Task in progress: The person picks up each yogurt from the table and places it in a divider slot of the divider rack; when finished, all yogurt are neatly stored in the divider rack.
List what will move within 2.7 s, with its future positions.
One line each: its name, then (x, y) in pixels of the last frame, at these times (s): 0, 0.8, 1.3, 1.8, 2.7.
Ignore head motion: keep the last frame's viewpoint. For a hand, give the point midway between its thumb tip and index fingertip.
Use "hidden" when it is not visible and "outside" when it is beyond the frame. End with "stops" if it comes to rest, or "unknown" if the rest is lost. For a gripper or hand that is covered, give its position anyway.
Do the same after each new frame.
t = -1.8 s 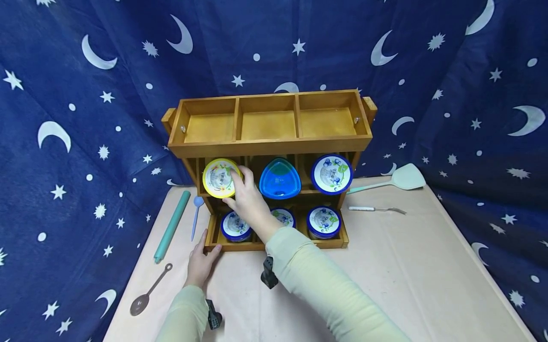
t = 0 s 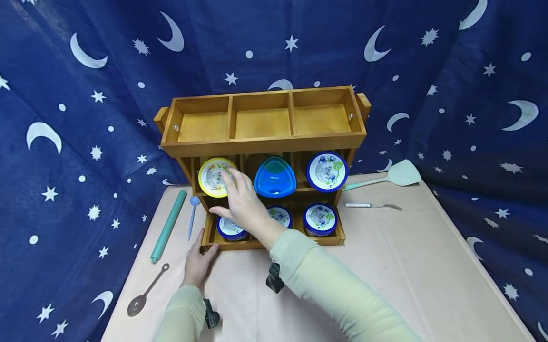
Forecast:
right hand: (218, 191) (236, 189) (261, 181) (292, 180) (348, 179)

